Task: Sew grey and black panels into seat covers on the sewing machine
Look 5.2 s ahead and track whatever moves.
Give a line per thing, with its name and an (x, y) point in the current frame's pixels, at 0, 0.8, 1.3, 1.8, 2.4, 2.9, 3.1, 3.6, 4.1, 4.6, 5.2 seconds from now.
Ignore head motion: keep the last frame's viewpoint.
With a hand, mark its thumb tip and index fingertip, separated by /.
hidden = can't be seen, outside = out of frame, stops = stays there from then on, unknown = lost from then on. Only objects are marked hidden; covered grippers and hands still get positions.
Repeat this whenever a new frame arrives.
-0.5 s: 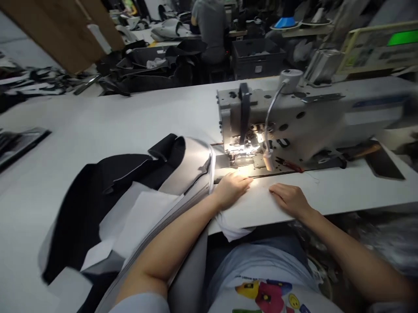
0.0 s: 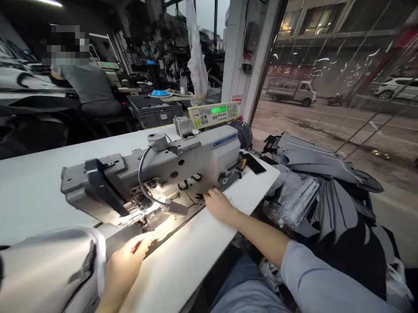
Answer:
red-handled thread snips: (202, 199) (156, 238) (158, 241) (157, 237) (151, 234) (167, 238) (167, 238) (168, 234) stops
left hand: (147, 237)/(149, 237) (145, 235)/(150, 235) (131, 225)/(134, 230) (132, 223)/(134, 228) (137, 221)/(138, 220) (150, 234)/(156, 235) (147, 234)/(153, 236) (132, 231)/(136, 235) (133, 231)/(138, 234) (135, 231)/(136, 238) (133, 231)/(138, 234)
right hand: (208, 197)/(206, 199) (158, 232)/(156, 237) (159, 245)/(155, 241) (165, 234)/(152, 233) (164, 227)/(143, 221) (180, 231)/(153, 235) (180, 231)/(152, 235) (180, 229)/(154, 236) stops

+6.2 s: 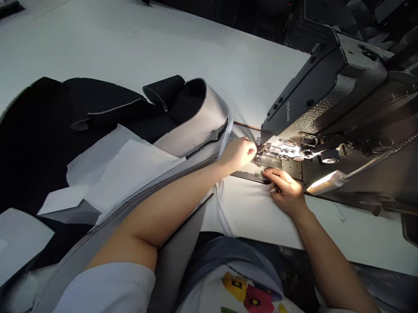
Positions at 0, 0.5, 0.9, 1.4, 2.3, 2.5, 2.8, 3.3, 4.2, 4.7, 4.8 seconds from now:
red-handled thread snips: (276, 188) (277, 188) (276, 187) (276, 187) (276, 188) (276, 187) (276, 187) (276, 187) (280, 179) (270, 178) (268, 175)
left hand: (250, 153)/(249, 159) (250, 153)/(250, 159) (250, 152)/(250, 159) (250, 153)/(248, 158) (250, 153)/(249, 159) (250, 152)/(249, 159) (250, 152)/(249, 159) (251, 153)/(248, 159) (253, 156)/(252, 162) (258, 159)/(256, 164) (258, 160)/(256, 165)
right hand: (277, 188)/(262, 175) (278, 188)/(262, 175) (277, 188)/(262, 174) (278, 188)/(262, 174) (278, 189)/(262, 174) (278, 189)/(263, 173) (279, 190)/(262, 174) (279, 190)/(262, 174) (274, 177)/(266, 170) (268, 161)/(266, 169) (267, 159)/(265, 169)

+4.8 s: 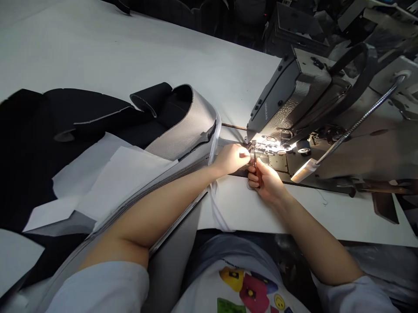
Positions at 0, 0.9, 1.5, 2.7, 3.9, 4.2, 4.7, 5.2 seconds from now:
left hand: (247, 157)/(246, 162) (240, 151)/(240, 158) (241, 151)/(241, 157) (240, 151)/(241, 157) (240, 152)/(241, 157) (240, 151)/(241, 157) (244, 149)/(243, 154) (244, 149)/(244, 153)
right hand: (254, 155)/(254, 164) (255, 171)/(257, 168) (254, 171)/(257, 168) (252, 171)/(257, 167) (260, 174)/(256, 167) (261, 174)/(256, 166) (258, 170)/(248, 153) (257, 170)/(247, 152)

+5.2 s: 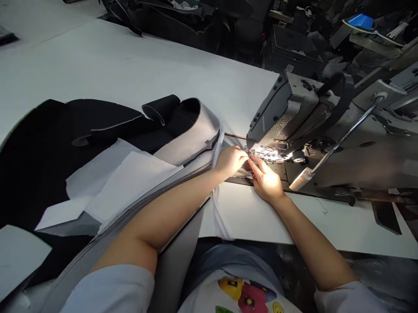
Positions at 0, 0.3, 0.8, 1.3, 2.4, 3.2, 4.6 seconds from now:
grey and black seat cover: (125, 186) (125, 186) (125, 186) (125, 186) (147, 186) (143, 164) (179, 181)
red-handled thread snips: (250, 177) (250, 175) (253, 194) (260, 193) (295, 185) stops
left hand: (245, 156)/(245, 160) (246, 157)/(245, 160) (243, 154)/(236, 163) (236, 189)/(231, 191) (193, 184)/(193, 181) (170, 144)/(176, 146) (241, 154)/(236, 158)
right hand: (257, 177)/(248, 160) (257, 176)/(247, 160) (254, 192)/(241, 181) (255, 192)/(252, 183) (219, 194)/(210, 185) (211, 189)/(207, 188) (243, 178)/(236, 176)

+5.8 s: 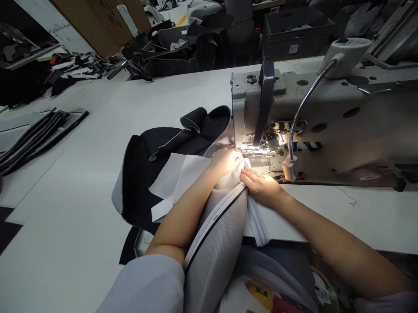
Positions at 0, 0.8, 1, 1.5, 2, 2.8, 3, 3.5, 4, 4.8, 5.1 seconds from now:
grey and black seat cover: (194, 190) (191, 188) (189, 184) (193, 191) (192, 185) (193, 185) (193, 184) (190, 182) (189, 183) (190, 177) (190, 177)
left hand: (239, 157)/(238, 162) (240, 190)/(241, 180) (233, 177)/(237, 175) (240, 179)/(234, 180) (240, 182)/(245, 180) (242, 175)/(249, 171) (244, 175)/(247, 175) (238, 182)/(245, 170) (241, 181)/(245, 177) (237, 177)/(245, 169) (239, 175)/(245, 166)
right hand: (247, 181)/(240, 178) (257, 178)/(245, 173) (256, 182)/(243, 179) (259, 194)/(259, 202) (254, 171)/(248, 165) (251, 169)/(246, 162) (249, 180)/(252, 174) (261, 170)/(255, 167) (251, 171)/(245, 168) (248, 172)/(249, 163) (248, 171)/(246, 162)

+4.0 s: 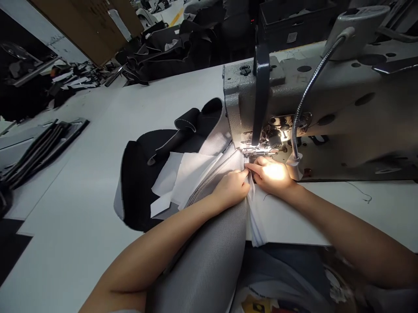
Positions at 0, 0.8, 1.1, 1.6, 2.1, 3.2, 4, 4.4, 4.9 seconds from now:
grey and black seat cover: (189, 187) (190, 180) (190, 180) (189, 179) (187, 179) (163, 199) (164, 189) (165, 190) (160, 194)
red-handled thread snips: (307, 173) (307, 173) (307, 173) (307, 173) (282, 176) (249, 199) (235, 184) (249, 183) (244, 179)
left hand: (243, 182)/(248, 177) (239, 178)/(247, 168) (241, 175)/(247, 166) (242, 174)/(248, 166) (241, 173)/(248, 162) (228, 191)/(229, 190) (224, 169)/(229, 170) (222, 175)/(223, 161) (220, 184)/(225, 186)
right hand: (254, 170)/(247, 167) (250, 172)/(251, 162) (251, 171)/(248, 161) (253, 170)/(249, 161) (285, 182)/(273, 174) (251, 195)/(246, 193) (229, 182)/(231, 184) (245, 182)/(245, 182) (243, 182)/(245, 178)

